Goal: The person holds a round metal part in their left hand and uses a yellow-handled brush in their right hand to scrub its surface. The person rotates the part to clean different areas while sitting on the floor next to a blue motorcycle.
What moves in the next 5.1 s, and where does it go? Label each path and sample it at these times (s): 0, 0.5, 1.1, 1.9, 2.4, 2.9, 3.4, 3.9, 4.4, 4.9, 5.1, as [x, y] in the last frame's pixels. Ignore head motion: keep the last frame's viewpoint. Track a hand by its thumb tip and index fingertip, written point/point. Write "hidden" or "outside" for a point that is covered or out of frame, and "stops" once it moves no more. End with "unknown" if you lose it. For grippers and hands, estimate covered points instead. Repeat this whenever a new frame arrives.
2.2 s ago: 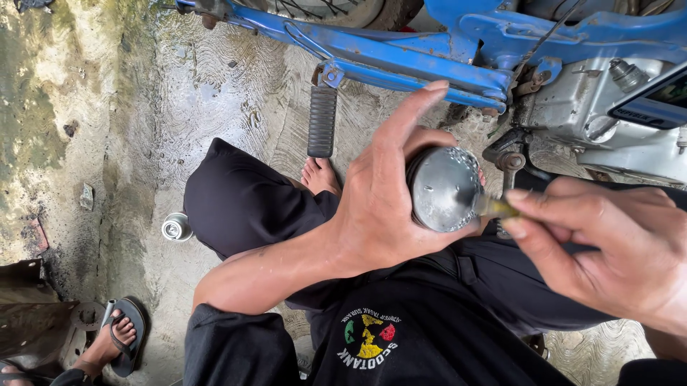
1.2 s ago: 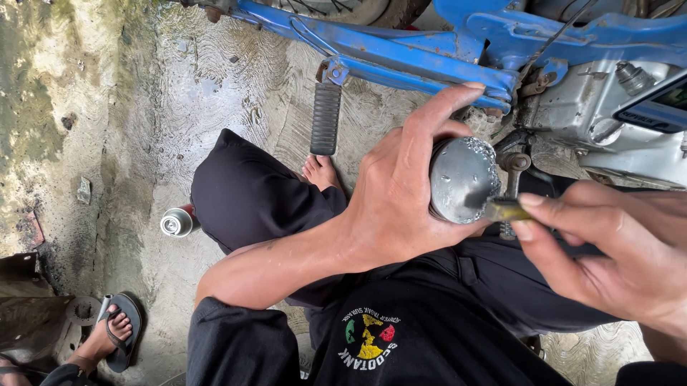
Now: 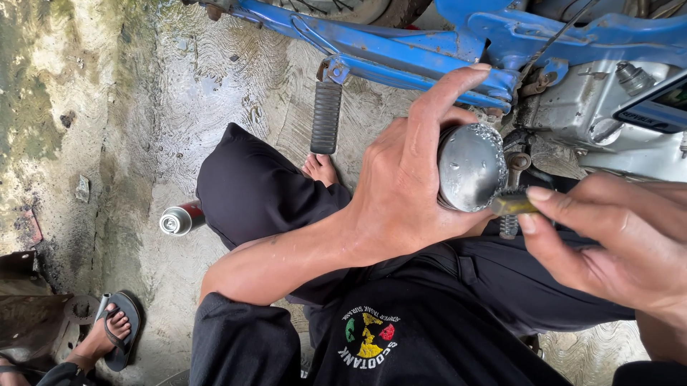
round metal part: [471, 167] [477, 175] [488, 185] [509, 180] [518, 182] [526, 176] [513, 181] [520, 180] [518, 190] [512, 197] [511, 204]
yellow-handled brush: [517, 203] [541, 194] [525, 225] [539, 226] [531, 239] [558, 223] [538, 237] [518, 248] [533, 244] [548, 237] [555, 242]
left hand: [507, 188]/[470, 81] [504, 193]/[481, 89] [524, 211]/[503, 96] [527, 204]/[521, 90] [542, 181]/[532, 95] [552, 168]/[530, 97] [542, 183]/[512, 96] [540, 189]/[518, 98] [549, 195]/[521, 108] [549, 223]/[517, 114] [548, 225]/[521, 119]
right hand: [529, 207]/[539, 185] [541, 205]/[546, 168] [550, 174]/[586, 213] [585, 165]/[614, 217] [568, 182]/[592, 223] [603, 168]/[618, 213] [583, 180]/[611, 226] [570, 204]/[610, 234] [586, 179]/[609, 216] [586, 179]/[614, 221] [583, 189]/[607, 225]

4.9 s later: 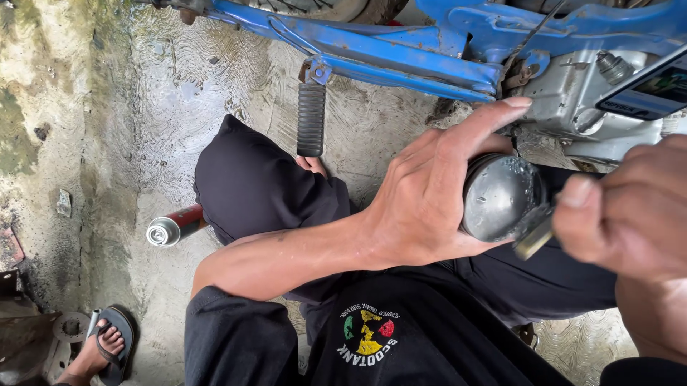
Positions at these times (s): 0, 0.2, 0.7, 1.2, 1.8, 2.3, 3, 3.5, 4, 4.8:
round metal part: [499, 198] [498, 206] [490, 221] [482, 229] [477, 228] [474, 236] [478, 242] stops
yellow-handled brush: [537, 235] [544, 240] [530, 259] [509, 279] [517, 261] [500, 292] [525, 259] [525, 264] [506, 305] [507, 300]
left hand: [537, 222]/[499, 116] [536, 225]/[503, 122] [505, 266]/[525, 129] [496, 271]/[518, 137] [494, 275]/[509, 140] [495, 280]/[509, 145] [483, 287]/[512, 151] [482, 290]/[515, 154] [477, 297]/[522, 165] [480, 294]/[517, 161]
right hand: [571, 176]/[600, 216] [568, 187]/[593, 220] [538, 211]/[572, 231] [529, 237]/[580, 245] [529, 216]/[566, 234] [513, 249]/[563, 257] [525, 238]/[560, 242] [523, 227]/[558, 238] [527, 267]/[565, 257] [535, 260]/[561, 260]

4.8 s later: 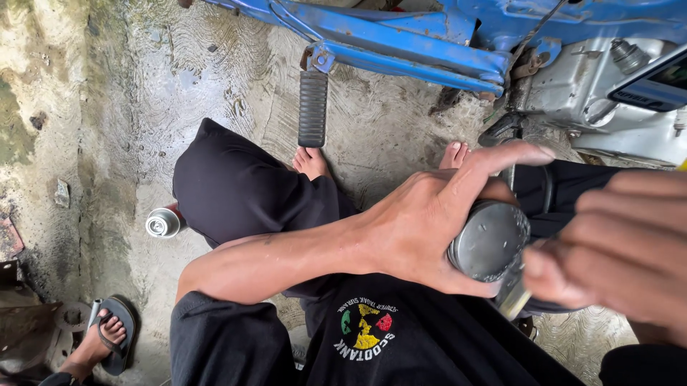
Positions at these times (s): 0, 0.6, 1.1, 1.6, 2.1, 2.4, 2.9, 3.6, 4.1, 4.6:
round metal part: [489, 241] [499, 207] [501, 201] [492, 188] [506, 185] [504, 188] [491, 196] [493, 196] [493, 196] [499, 197]
yellow-handled brush: [515, 295] [537, 255] [544, 249] [524, 243] [562, 215] [553, 217] [537, 234] [523, 246] [532, 238] [521, 249]
left hand: [489, 289]/[535, 153] [535, 236]/[513, 115] [543, 206]/[504, 111] [530, 187]/[492, 104] [537, 179]/[504, 96] [546, 191]/[502, 102] [523, 200]/[496, 107] [523, 197]/[500, 107] [523, 188]/[497, 111] [530, 223]/[502, 116]
right hand: [547, 255]/[572, 255] [570, 197]/[598, 223] [583, 181]/[603, 210] [567, 167]/[596, 214] [585, 175]/[619, 215] [598, 154]/[628, 209] [570, 172]/[600, 215] [561, 182]/[587, 221] [557, 187]/[594, 221] [556, 192]/[595, 228]

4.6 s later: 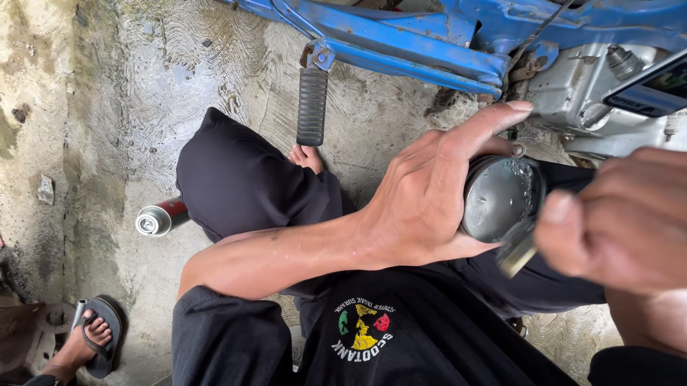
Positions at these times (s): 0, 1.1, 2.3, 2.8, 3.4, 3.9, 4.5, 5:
yellow-handled brush: [520, 251] [515, 259] [536, 235] [532, 242] [535, 241] [524, 260] [538, 240] [531, 249]
left hand: [530, 225]/[504, 119] [527, 240]/[504, 123] [528, 243]/[508, 119] [520, 233]/[509, 119] [526, 245]/[515, 118] [526, 245]/[514, 121] [523, 251]/[511, 124] [521, 248]/[509, 122]
right hand: [555, 196]/[592, 231] [552, 200]/[580, 232] [558, 189]/[591, 217] [558, 185]/[598, 225] [558, 191]/[590, 226] [558, 197]/[586, 228] [559, 192]/[589, 224] [561, 193]/[591, 225]

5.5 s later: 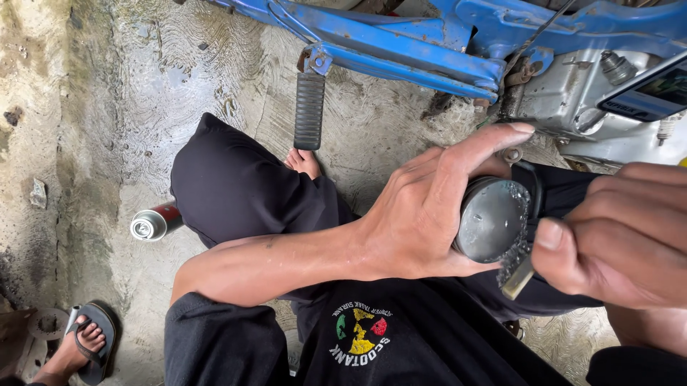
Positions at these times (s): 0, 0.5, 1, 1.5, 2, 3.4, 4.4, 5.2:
round metal part: [493, 220] [493, 221] [497, 223] [496, 236] [495, 233] [497, 222] [494, 213] [493, 214]
yellow-handled brush: [518, 274] [524, 268] [536, 257] [515, 292] [530, 269] [518, 272] [532, 245] [507, 271]
left hand: [525, 257]/[513, 133] [518, 257]/[512, 135] [523, 251]/[528, 152] [525, 248]/[525, 198] [529, 256]/[524, 191] [521, 241]/[522, 180] [523, 239]/[520, 172] [512, 233]/[519, 174]
right hand: [554, 209]/[585, 238] [552, 210]/[585, 241] [553, 205]/[582, 233] [536, 236]/[576, 255] [556, 217]/[583, 242] [539, 225]/[578, 245] [548, 198]/[584, 233] [535, 221]/[587, 250]

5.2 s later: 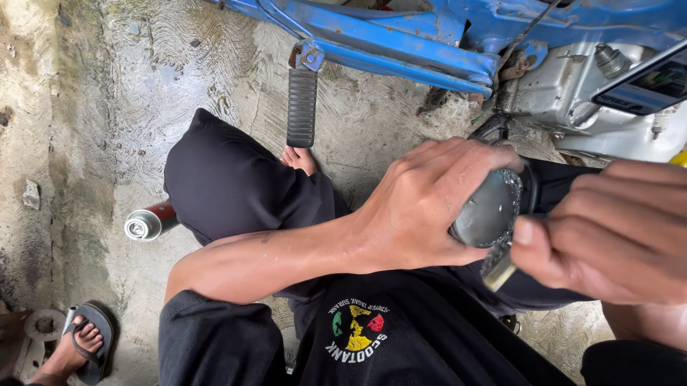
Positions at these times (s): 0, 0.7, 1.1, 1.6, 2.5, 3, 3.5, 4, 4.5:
round metal part: [487, 209] [491, 201] [489, 200] [490, 203] [492, 220] [492, 220] [492, 222] stops
yellow-handled brush: [501, 267] [511, 255] [518, 240] [520, 242] [534, 245] [522, 265] [504, 287] [523, 261] [528, 259]
left hand: [507, 228]/[512, 168] [508, 228]/[513, 156] [508, 226]/[507, 160] [513, 228]/[512, 162] [521, 246]/[522, 181] [515, 239]/[519, 180] [512, 245]/[521, 180] [515, 244]/[519, 184] [514, 244]/[519, 191]
right hand: [529, 216]/[582, 245] [541, 203]/[571, 235] [548, 186]/[581, 226] [547, 189]/[584, 224] [543, 196]/[586, 225] [533, 219]/[578, 235] [517, 238]/[579, 253] [542, 209]/[590, 237] [534, 225]/[586, 240]

